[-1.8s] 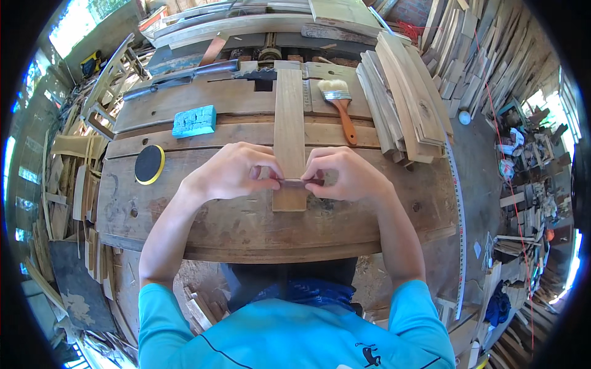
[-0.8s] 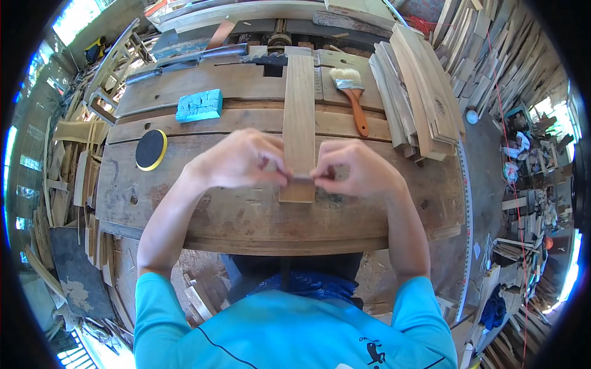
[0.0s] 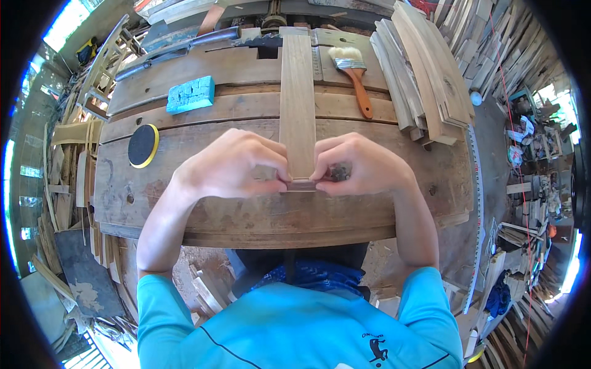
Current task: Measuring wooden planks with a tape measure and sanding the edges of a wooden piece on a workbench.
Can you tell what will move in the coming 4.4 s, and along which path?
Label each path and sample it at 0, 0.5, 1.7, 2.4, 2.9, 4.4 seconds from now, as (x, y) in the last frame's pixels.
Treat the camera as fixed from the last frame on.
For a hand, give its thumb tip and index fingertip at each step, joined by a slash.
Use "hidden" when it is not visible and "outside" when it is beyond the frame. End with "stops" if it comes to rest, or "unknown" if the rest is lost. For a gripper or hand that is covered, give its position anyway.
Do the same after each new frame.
small dark brown folded sandpaper strip: (301, 185) (298, 147) (301, 164) (302, 135) (302, 101) (299, 113)
left hand: (275, 189)/(283, 180) (276, 159)/(280, 151) (281, 163)/(286, 156) (285, 144)/(285, 139) (283, 103)/(284, 100) (283, 114)/(287, 108)
right hand: (323, 188)/(320, 180) (318, 155)/(316, 147) (320, 168)/(316, 160) (321, 140)/(315, 132) (321, 103)/(318, 95) (314, 115)/(311, 109)

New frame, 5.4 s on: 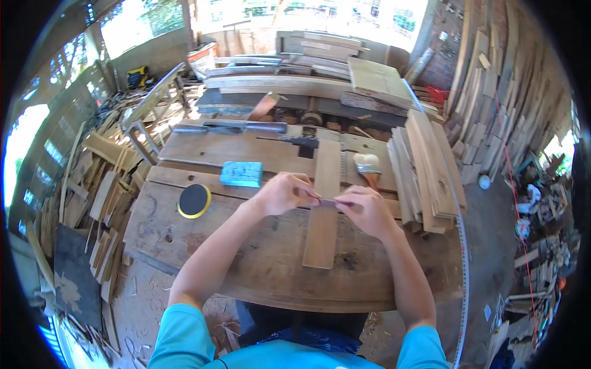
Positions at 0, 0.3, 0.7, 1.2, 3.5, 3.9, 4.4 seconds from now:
left hand: (315, 204)/(316, 200) (319, 193)/(318, 190) (318, 201)/(318, 199) (321, 197)/(322, 192) (319, 193)/(320, 190) (318, 209)/(319, 207) (316, 209)/(316, 205)

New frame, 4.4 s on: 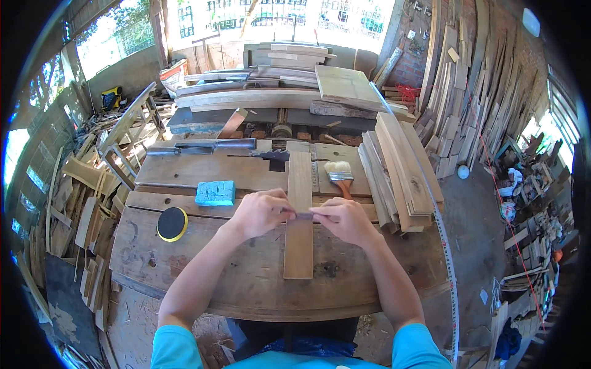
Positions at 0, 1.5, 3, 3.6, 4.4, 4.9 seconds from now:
small dark brown folded sandpaper strip: (304, 216) (307, 229) (301, 257) (306, 246) (304, 275) (303, 258)
left hand: (292, 222)/(292, 218) (293, 226)/(294, 223) (287, 250)/(285, 247) (290, 250)/(290, 244) (287, 277)/(289, 271) (289, 266)/(289, 260)
right hand: (318, 221)/(312, 212) (318, 227)/(311, 222) (317, 254)/(309, 248) (320, 251)/(315, 243) (318, 279)/(314, 273) (317, 263)/(313, 259)

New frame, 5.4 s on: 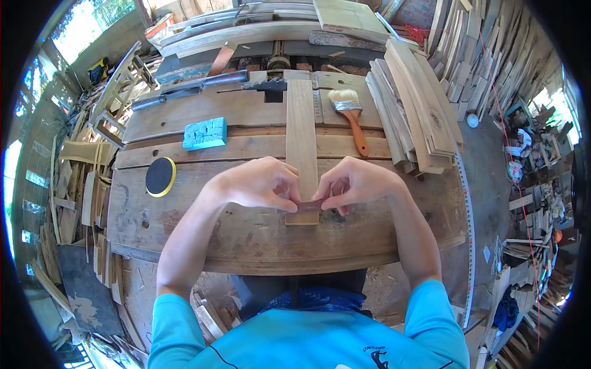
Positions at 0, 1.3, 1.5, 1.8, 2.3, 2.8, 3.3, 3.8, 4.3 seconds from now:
small dark brown folded sandpaper strip: (309, 206) (308, 191) (308, 183) (303, 172) (294, 179) (291, 125) (296, 105) (303, 130) (301, 131)
left hand: (291, 207)/(293, 200) (292, 192)/(295, 183) (293, 183)/(294, 175) (293, 181)/(293, 167) (283, 140)/(282, 128) (274, 134)/(270, 129) (307, 168)/(283, 128) stops
right hand: (325, 205)/(317, 201) (325, 193)/(319, 185) (323, 185)/(318, 176) (311, 179)/(309, 167) (309, 181)/(305, 175) (304, 126)/(303, 123) (308, 108)/(307, 104) (317, 134)/(315, 129) (317, 139)/(313, 129)

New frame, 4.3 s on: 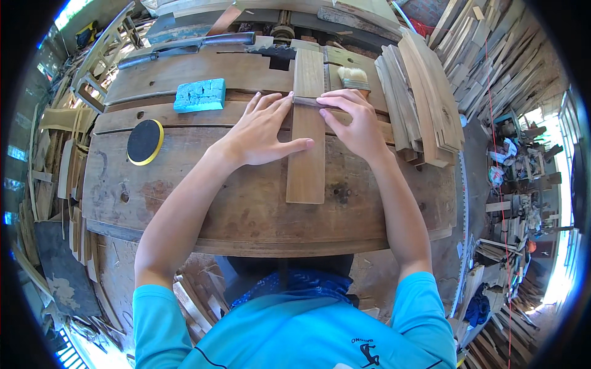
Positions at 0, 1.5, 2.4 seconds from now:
small dark brown folded sandpaper strip: (308, 101) (322, 100) (350, 91)
light wooden plank with slotted ends: (307, 124) (316, 121) (336, 114)
left hand: (310, 145)/(287, 94) (337, 166)/(306, 95) (320, 100)/(326, 85)
right hand: (324, 112)/(322, 101) (332, 109)/(332, 101) (348, 104)/(348, 93)

